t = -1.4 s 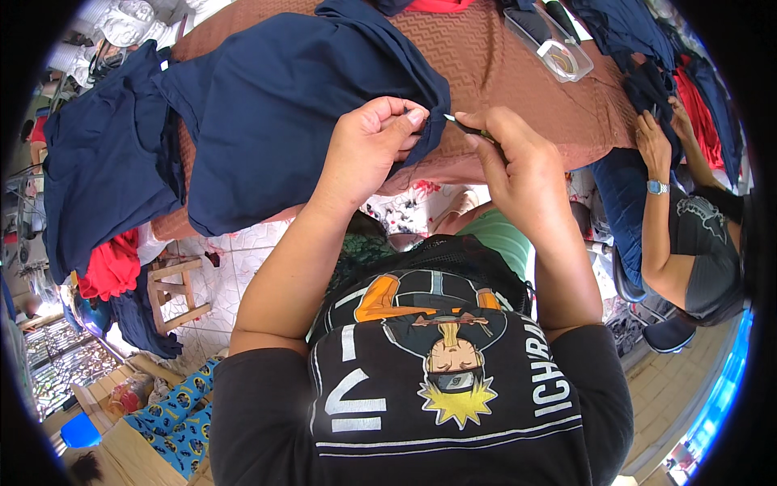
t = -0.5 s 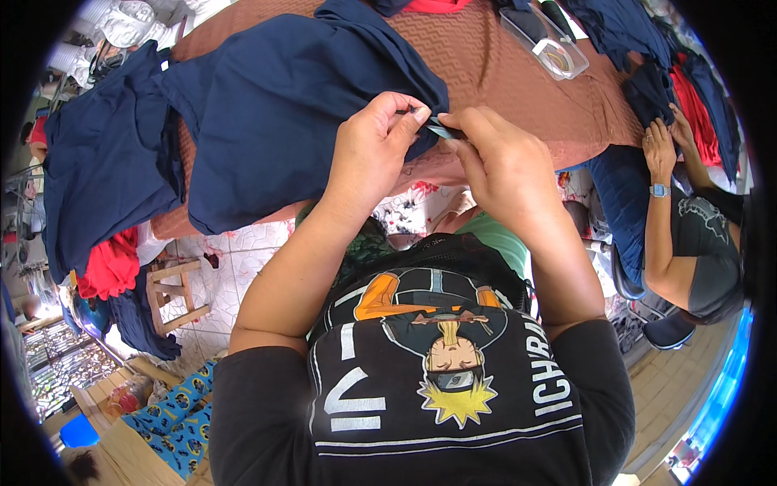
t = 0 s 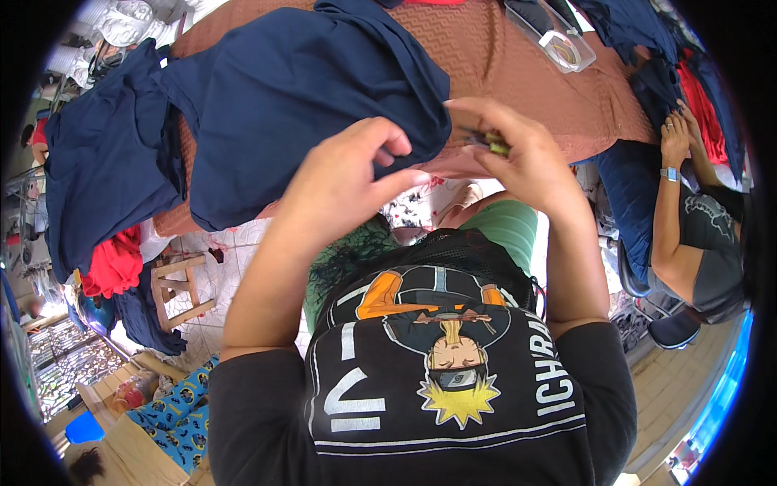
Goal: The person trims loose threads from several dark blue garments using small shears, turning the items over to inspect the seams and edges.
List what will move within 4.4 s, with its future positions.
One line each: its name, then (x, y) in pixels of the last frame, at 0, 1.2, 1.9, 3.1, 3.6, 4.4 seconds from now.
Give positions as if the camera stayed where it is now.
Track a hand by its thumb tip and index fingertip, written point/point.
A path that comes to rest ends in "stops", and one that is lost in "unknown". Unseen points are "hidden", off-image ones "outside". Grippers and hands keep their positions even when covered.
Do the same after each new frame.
dark blue shirt with logo patch: (297, 103) (297, 99) (290, 107) (287, 107) (281, 83) (315, 89)
small yellow-handled thread shears: (488, 142) (485, 126) (484, 131) (512, 124) (514, 84) (530, 91)
left hand: (416, 181)/(396, 152) (415, 136)/(396, 139) (412, 155)/(417, 154) (383, 153)/(391, 152) (428, 92)/(424, 77) (459, 111)/(458, 79)
right hand: (477, 150)/(460, 113) (463, 129)/(466, 112) (463, 136)/(468, 114) (472, 125)/(486, 122) (484, 74)/(477, 84) (492, 88)/(486, 80)

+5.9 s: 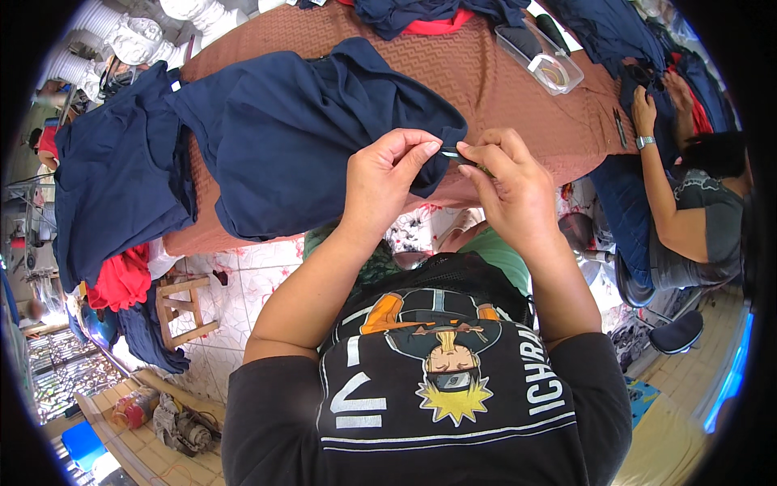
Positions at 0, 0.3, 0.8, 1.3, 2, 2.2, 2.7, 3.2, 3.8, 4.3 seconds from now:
dark blue shirt with logo patch: (310, 131) (306, 128) (280, 135) (262, 23) outside (343, 99) (371, 115) (354, 116) (385, 103) (394, 93)
small yellow-handled thread shears: (464, 159) (472, 149) (374, 76) outside outside (602, 112) (507, 155) (425, 147) (410, 165) (393, 159)
left hand: (435, 146)/(436, 142) (427, 183)/(421, 176) (269, 25)/(279, 12) (355, 17)/outside (168, 5)/outside (255, 154)/(251, 137) (375, 150)/(380, 140) (376, 162)/(376, 145) (370, 152)/(369, 150) (372, 148)/(370, 145)
right hand: (467, 169)/(468, 153) (479, 160)/(481, 143) (352, 88)/(374, 78) unknown

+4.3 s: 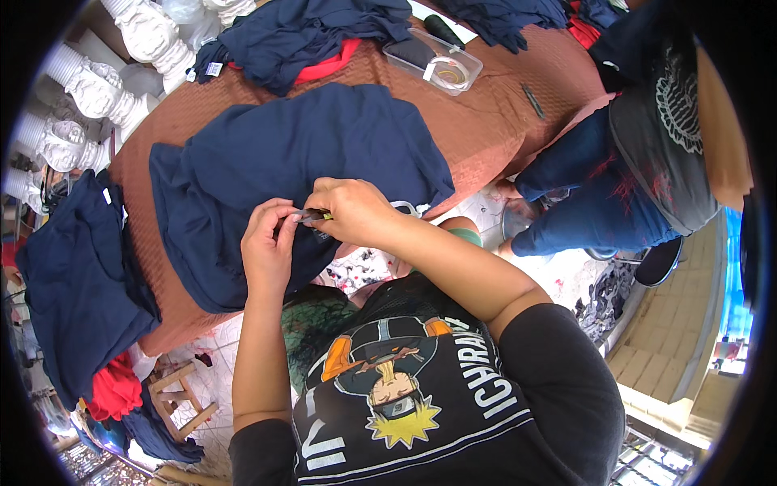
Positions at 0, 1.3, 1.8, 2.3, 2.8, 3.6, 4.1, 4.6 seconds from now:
dark blue shirt with logo patch: (291, 158) (255, 202) (253, 203) (258, 205) (254, 205) (260, 196) stops
small yellow-handled thread shears: (316, 215) (340, 208) (337, 209) (384, 201) (416, 147) (381, 144) (385, 143) (369, 174)
left hand: (293, 212)/(290, 209) (305, 211)/(307, 207) (305, 212)/(307, 209) (277, 250)/(282, 240) (273, 212)/(273, 194) (356, 179)/(351, 169) (339, 167)/(335, 166) (330, 158)/(332, 160)
right hand: (313, 222)/(311, 211) (334, 217)/(331, 207) (332, 219)/(328, 206) (380, 210)/(374, 188) (385, 155)/(383, 149) (363, 153)/(360, 151) (360, 155)/(364, 137) (361, 179)/(359, 167)

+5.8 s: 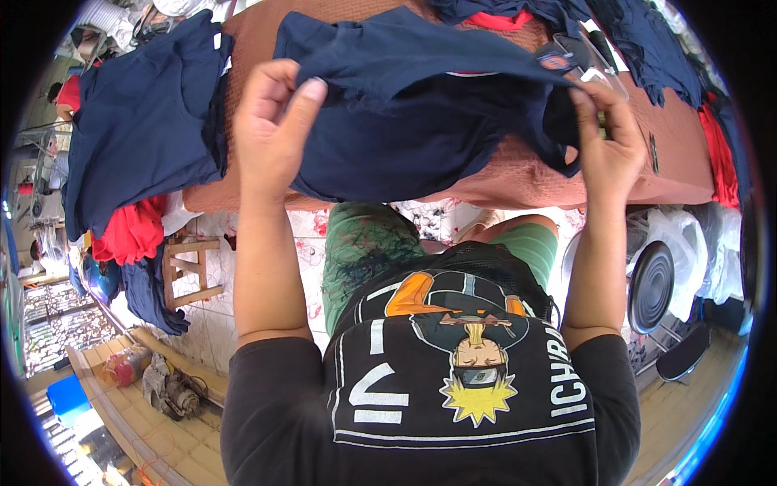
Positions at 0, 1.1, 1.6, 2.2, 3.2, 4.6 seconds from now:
dark blue shirt with logo patch: (407, 109) (401, 103) (392, 104) (391, 106) (411, 84) (402, 93)
small yellow-handled thread shears: (600, 119) (567, 116) (547, 119) (540, 121) (425, 100) (484, 152)
left hand: (319, 86)/(308, 75) (384, 196)/(385, 161) (388, 204)/(382, 202) (387, 182)/(387, 179) (393, 79)/(372, 40) (439, 160)/(450, 141)
right hand: (565, 95)/(577, 83) (550, 113)/(545, 98) (528, 116)/(523, 100) (518, 120)/(513, 102) (409, 107)/(426, 97) (458, 156)/(458, 160)

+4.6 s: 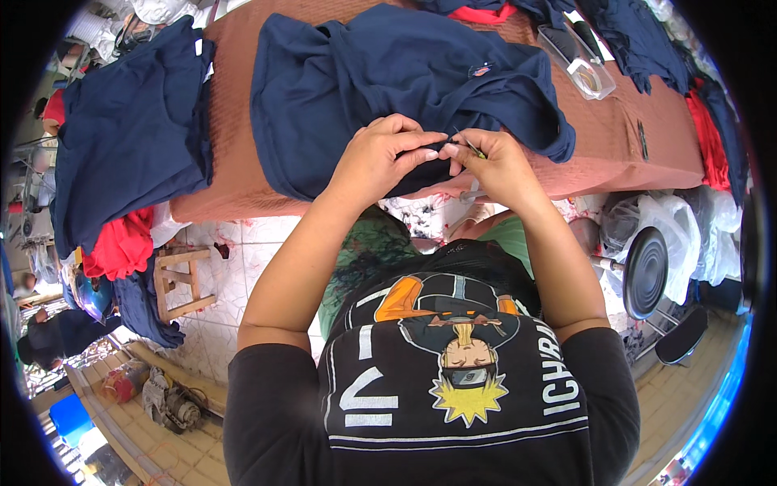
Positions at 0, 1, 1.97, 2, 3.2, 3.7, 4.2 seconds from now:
dark blue shirt with logo patch: (388, 91) (415, 77) (386, 91) (386, 92) (384, 89) (385, 87) (390, 98)
small yellow-handled thread shears: (472, 147) (448, 137) (489, 150) (489, 150) (467, 149) (483, 148) (473, 154)
left hand: (428, 157)/(438, 137) (437, 129)/(421, 130) (445, 134)/(436, 138) (445, 134)/(435, 138) (447, 133)/(433, 138) (399, 138)/(397, 144) (405, 152)/(402, 145)
right hand: (447, 152)/(447, 156) (434, 146)/(443, 134) (480, 158)/(476, 141) (479, 159)/(475, 143) (458, 157)/(458, 144) (456, 160)/(458, 131) (465, 160)/(459, 139)

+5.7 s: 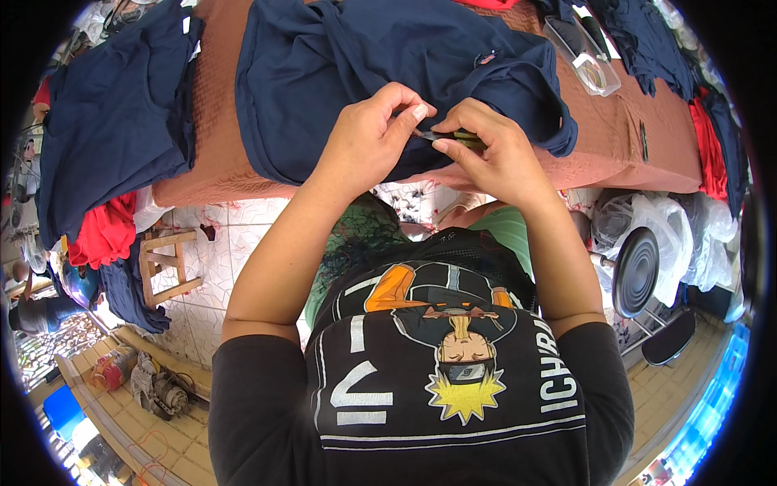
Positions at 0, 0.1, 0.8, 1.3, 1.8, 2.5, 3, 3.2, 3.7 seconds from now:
small yellow-handled thread shears: (454, 139) (454, 138) (497, 122) (465, 144) (452, 142) (447, 147) (512, 109) (479, 130) (508, 96)
left hand: (420, 108)/(421, 111) (420, 109)/(422, 111) (310, 158)/(321, 195) (411, 151)/(405, 141) (412, 127)/(406, 129) (417, 132)/(410, 131) (349, 149)/(341, 174) (412, 204)/(404, 190) (390, 60)/(397, 40)
right hand: (440, 147)/(445, 132) (440, 147)/(445, 132) (470, 134)/(477, 113) (444, 150)/(443, 130) (440, 149)/(440, 137) (435, 155)/(437, 138) (490, 117)/(492, 93) (472, 135)/(458, 111) (481, 100)/(484, 81)

